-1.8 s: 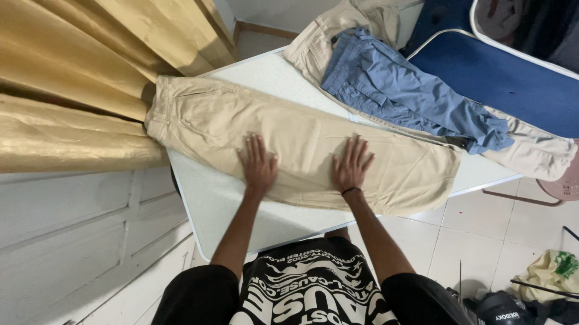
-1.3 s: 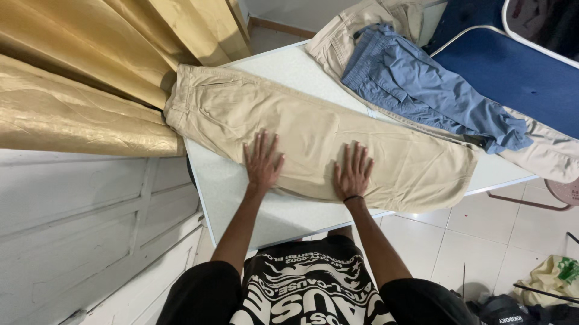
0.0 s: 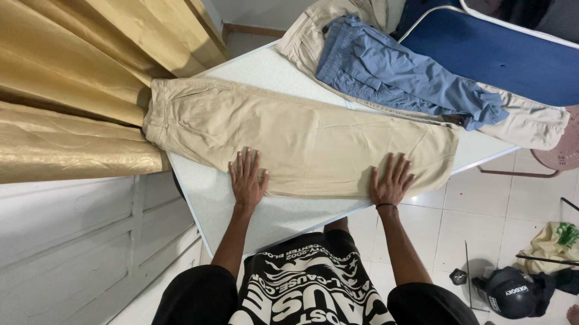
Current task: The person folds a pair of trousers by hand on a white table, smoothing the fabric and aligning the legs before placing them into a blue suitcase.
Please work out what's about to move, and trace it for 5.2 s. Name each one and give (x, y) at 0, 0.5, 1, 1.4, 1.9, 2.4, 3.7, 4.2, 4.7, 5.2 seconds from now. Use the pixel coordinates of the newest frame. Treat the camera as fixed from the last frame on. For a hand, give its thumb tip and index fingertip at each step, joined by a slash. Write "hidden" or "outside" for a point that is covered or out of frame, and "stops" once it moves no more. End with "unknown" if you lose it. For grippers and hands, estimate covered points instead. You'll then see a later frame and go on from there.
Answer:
khaki trousers: (303, 146) (303, 146) (303, 146) (303, 146) (303, 146) (306, 144) (325, 131) (317, 126) (316, 127) (322, 127)
left hand: (266, 171)/(257, 152) (304, 157)/(294, 135) (377, 136)/(380, 114) (379, 133)/(383, 110) (378, 133)/(381, 111) (362, 141)/(362, 118) (380, 141)/(373, 125) (449, 102)/(436, 101) (451, 99)/(441, 100) (470, 119)/(469, 100)
right hand: (375, 169)/(394, 154) (366, 153)/(382, 136) (402, 134)/(417, 117) (428, 131)/(449, 117) (395, 147)/(408, 128) (434, 156)/(467, 148) (444, 144)/(452, 144) (429, 156)/(435, 153) (445, 159)/(453, 154) (469, 163)/(478, 156)

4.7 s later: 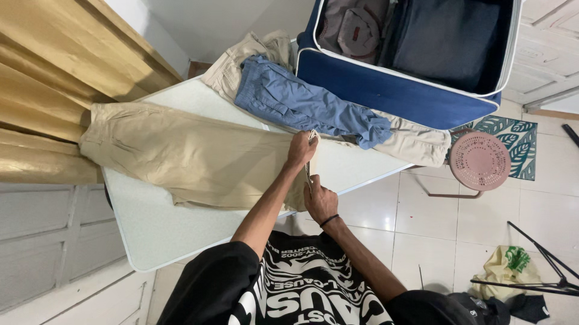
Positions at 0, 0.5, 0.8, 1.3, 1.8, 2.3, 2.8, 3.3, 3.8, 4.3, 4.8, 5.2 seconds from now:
khaki trousers: (204, 161) (215, 161) (222, 161) (219, 162) (218, 167) (217, 179) stops
left hand: (317, 136)/(313, 137) (338, 153)/(338, 138) (306, 165)/(312, 147) (305, 169)/(309, 149) (287, 181)/(285, 162) (220, 188)/(212, 171) (183, 191)/(172, 176) (171, 169)/(159, 150) (135, 157)/(119, 141) (178, 159)/(168, 140) (130, 137)/(119, 125) (137, 146)/(119, 133)
right hand: (306, 185)/(312, 180) (339, 190)/(349, 184) (332, 181)/(342, 167) (325, 160)/(334, 142) (294, 178)/(303, 159) (299, 183)/(312, 168) (246, 185)/(255, 167) (204, 184)/(208, 165) stops

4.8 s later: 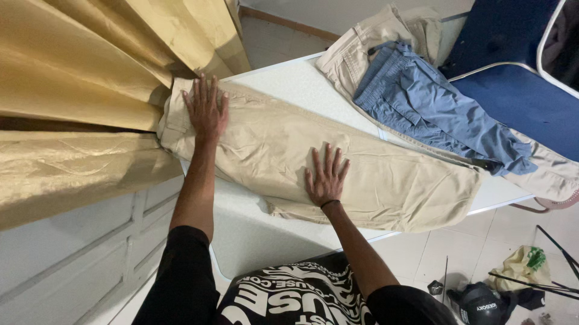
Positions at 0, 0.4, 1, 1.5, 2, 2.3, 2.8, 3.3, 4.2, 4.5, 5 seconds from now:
left hand: (228, 94)/(214, 75) (232, 106)/(212, 85) (261, 162)/(252, 140) (292, 181)/(284, 159) (291, 183)/(288, 162) (291, 182)/(288, 161) (336, 175)/(335, 151) (348, 153)/(349, 128) (269, 121)/(255, 101) (227, 131)/(206, 116) (184, 126)/(159, 125)
right hand: (307, 169)/(315, 148) (308, 171)/(316, 149) (308, 173)/(317, 152) (293, 189)/(305, 169) (347, 198)/(362, 180) (379, 197)/(398, 181) (367, 178)/(382, 161) (413, 174)/(431, 159) (439, 177)/(462, 166) (415, 171)/(444, 167) (332, 185)/(352, 168)

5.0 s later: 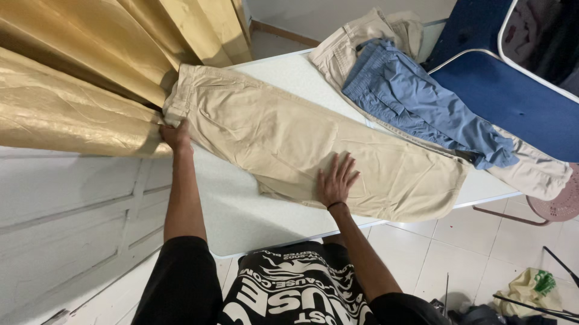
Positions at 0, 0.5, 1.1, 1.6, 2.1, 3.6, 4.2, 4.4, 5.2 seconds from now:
khaki trousers: (306, 151) (306, 150) (334, 164) (354, 161) (361, 155) (348, 164) (349, 164) (353, 164) (356, 163)
left hand: (186, 116)/(165, 117) (187, 115)/(174, 110) (266, 142)/(255, 128) (306, 175)/(312, 160) (303, 164)/(301, 147) (308, 123)/(309, 101) (308, 122)/(306, 99) (303, 131)/(299, 109) (290, 149)/(282, 129)
right hand: (320, 171)/(338, 154) (298, 173)/(312, 153) (284, 140)/(286, 121) (318, 144)/(321, 133) (337, 163)/(351, 153) (313, 130)/(325, 113) (302, 143)/(316, 125) (303, 143)/(318, 125) (302, 152)/(318, 133)

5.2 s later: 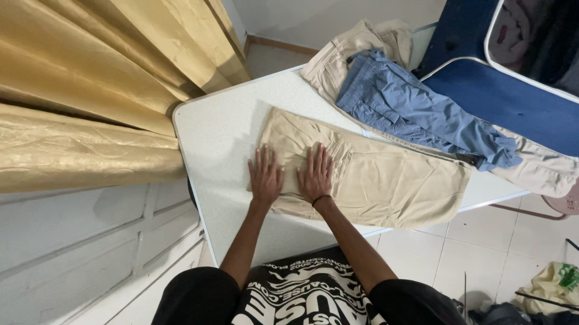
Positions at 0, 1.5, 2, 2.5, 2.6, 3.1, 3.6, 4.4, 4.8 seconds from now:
khaki trousers: (356, 173) (357, 169) (331, 154) (306, 144) (306, 144) (279, 149) (272, 149) (281, 143) (281, 143)
left hand: (284, 167)/(275, 147) (279, 206)/(270, 182) (253, 181)/(244, 159) (240, 161)/(231, 136) (261, 165)/(254, 138) (317, 154)/(316, 133) (329, 141)/(326, 120) (333, 185)/(329, 167) (290, 190)/(280, 173)
right hand: (297, 169)/(312, 148) (346, 193)/(358, 176) (329, 183)/(339, 166) (321, 173)/(328, 153) (331, 174)/(338, 155) (334, 162)/(343, 142) (358, 157)/(373, 138) (344, 176)/(353, 156) (362, 189)/(374, 168)

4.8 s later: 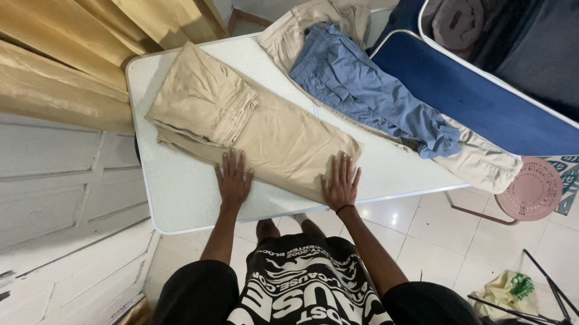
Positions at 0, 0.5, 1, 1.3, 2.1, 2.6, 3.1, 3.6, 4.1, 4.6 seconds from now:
khaki trousers: (253, 126) (253, 126) (256, 128) (258, 131) (241, 121) (252, 133) (255, 139) stops
left hand: (252, 171)/(243, 153) (310, 212)/(304, 183) (322, 205)/(325, 196) (318, 208)/(321, 198) (252, 188)/(254, 185) (252, 202)/(247, 195) (243, 203)/(242, 199) (250, 202)/(232, 193) (270, 197)/(259, 181) (244, 192)/(234, 187)
right hand: (323, 176)/(336, 156) (357, 160)/(370, 146) (359, 156)/(369, 151) (361, 149)/(366, 140) (303, 135)/(309, 118) (317, 180)/(323, 169) (299, 178)/(307, 174) (290, 186)/(291, 168) (277, 189)/(271, 169) (287, 165)/(295, 150)

